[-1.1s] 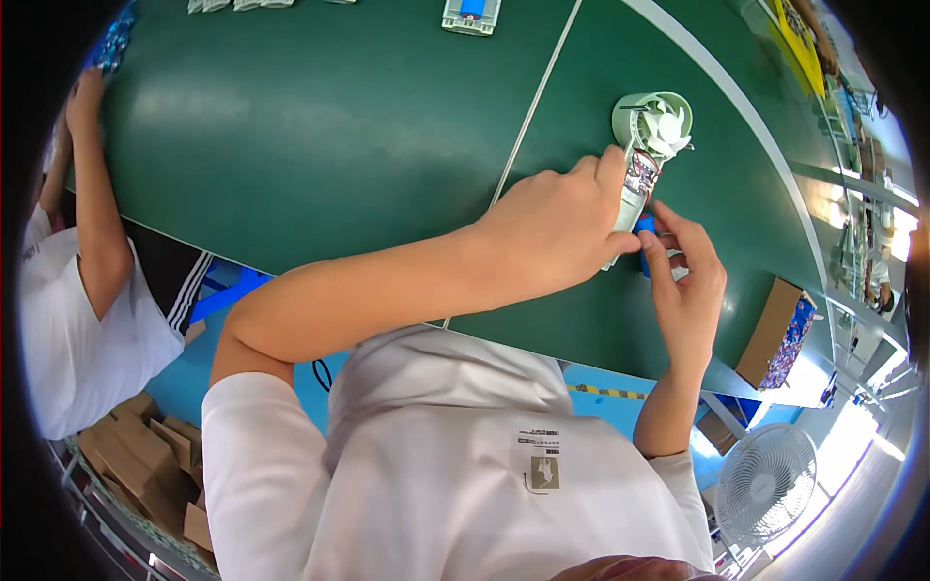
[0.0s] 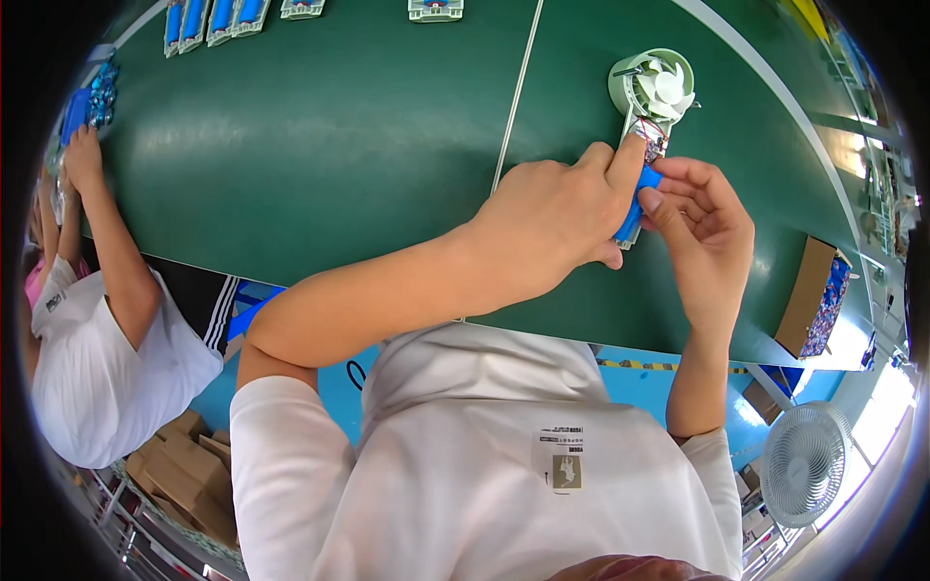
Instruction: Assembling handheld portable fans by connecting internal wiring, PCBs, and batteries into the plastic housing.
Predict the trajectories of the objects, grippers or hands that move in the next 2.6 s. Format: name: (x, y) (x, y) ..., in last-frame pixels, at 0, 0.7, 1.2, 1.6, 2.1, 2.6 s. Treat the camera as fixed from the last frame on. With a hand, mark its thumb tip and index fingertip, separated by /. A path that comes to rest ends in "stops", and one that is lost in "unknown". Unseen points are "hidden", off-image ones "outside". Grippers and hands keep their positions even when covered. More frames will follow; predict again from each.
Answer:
pale green handheld fan with open housing: (644, 142) (644, 150) (644, 144) (646, 147) outside outside
blue cylindrical battery: (638, 203) (629, 200) (623, 199) (623, 190) (503, 10) outside
pale green handheld fan with blue battery: (436, 6) (436, 6) (436, 6) (436, 6) outside outside
left hand: (610, 262)/(630, 144) (627, 199)/(622, 106) (651, 145)/(616, 162) (651, 118)/(627, 150) outside outside
right hand: (647, 194)/(654, 165) (638, 201)/(653, 151) (639, 195)/(644, 153) (636, 183)/(690, 114) outside outside

